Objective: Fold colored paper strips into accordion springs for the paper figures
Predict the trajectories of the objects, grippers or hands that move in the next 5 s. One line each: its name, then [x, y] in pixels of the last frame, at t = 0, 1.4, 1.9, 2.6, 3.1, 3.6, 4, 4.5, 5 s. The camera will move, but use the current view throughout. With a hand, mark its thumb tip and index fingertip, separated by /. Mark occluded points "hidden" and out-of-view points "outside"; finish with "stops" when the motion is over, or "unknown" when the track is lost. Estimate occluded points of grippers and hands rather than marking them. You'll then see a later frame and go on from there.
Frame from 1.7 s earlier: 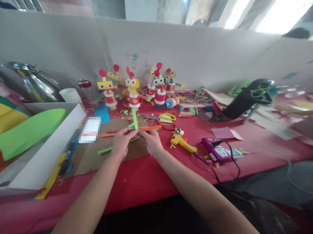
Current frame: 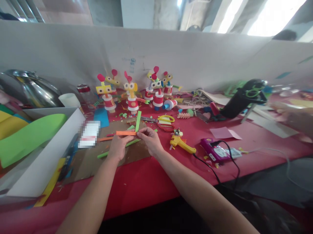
right hand: [138, 133]/[140, 133] [136, 134]/[135, 132] [138, 132]/[138, 131] [137, 134]/[140, 131] [136, 139]/[134, 136] [135, 137]/[133, 136] [136, 134]/[135, 133] [137, 134]/[135, 136] [138, 133]/[138, 135]

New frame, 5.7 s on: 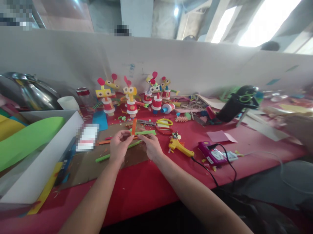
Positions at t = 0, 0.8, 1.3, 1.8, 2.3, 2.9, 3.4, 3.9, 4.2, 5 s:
left hand: [134, 135]/[130, 133] [136, 138]/[133, 131] [136, 136]/[134, 132] [135, 136]/[133, 132] [136, 137]/[134, 133] [132, 135]/[131, 134] [134, 136]/[133, 135] [136, 137]/[135, 137] stops
right hand: [139, 134]/[141, 130] [137, 136]/[136, 136] [137, 136]/[136, 135] [137, 137]/[137, 136] [138, 135]/[138, 138] [146, 128]/[143, 132] [137, 137]/[137, 133] [136, 138]/[136, 137] [137, 136]/[137, 137] [138, 136]/[139, 137]

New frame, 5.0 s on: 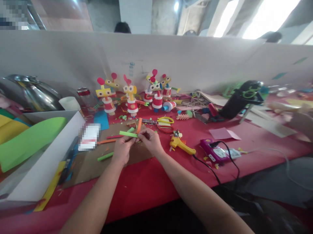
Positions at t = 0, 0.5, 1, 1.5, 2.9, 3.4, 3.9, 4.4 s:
left hand: [139, 138]/[137, 135] [139, 136]/[138, 135] [136, 135]/[134, 135] [137, 137]/[130, 136] [135, 136]/[134, 136] [135, 135]/[135, 135] [135, 136]/[134, 136] [138, 136]/[138, 135]

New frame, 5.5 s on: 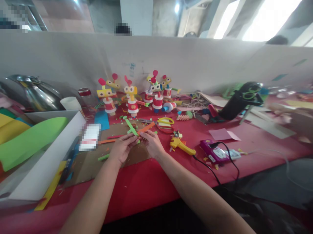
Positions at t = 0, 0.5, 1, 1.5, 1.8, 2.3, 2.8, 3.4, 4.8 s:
right hand: [141, 133]/[140, 132] [140, 134]/[140, 133] [140, 134]/[140, 133] [140, 134]/[141, 133] [140, 134]/[140, 132] [140, 134]/[140, 132] [139, 136]/[138, 133] [134, 140]/[136, 138] [136, 136]/[137, 136]

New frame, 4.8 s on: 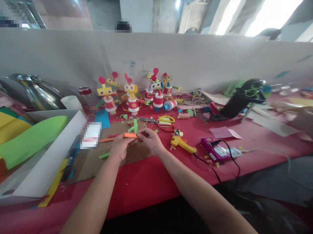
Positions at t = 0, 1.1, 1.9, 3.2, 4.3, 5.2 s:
left hand: [138, 137]/[134, 134] [140, 135]/[138, 133] [136, 134]/[129, 130] [138, 133]/[136, 133] [139, 134]/[138, 132] [135, 132]/[133, 131]

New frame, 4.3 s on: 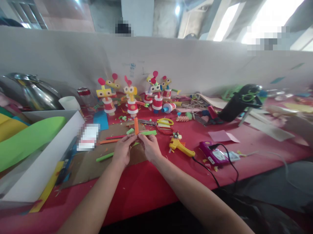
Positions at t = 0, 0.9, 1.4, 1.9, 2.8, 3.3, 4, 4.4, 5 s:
green and orange interfolded paper strips: [138, 133] [134, 133] [135, 133] [136, 133] [138, 134] [136, 134] [136, 134] [135, 135] [131, 138]
right hand: [139, 134]/[138, 134] [137, 135]/[136, 135] [138, 135]/[138, 135] [139, 134]/[140, 135] [139, 135]/[141, 135] [139, 134]/[141, 136] [139, 135]/[139, 135] [137, 135]/[137, 137] [142, 139]/[133, 137]

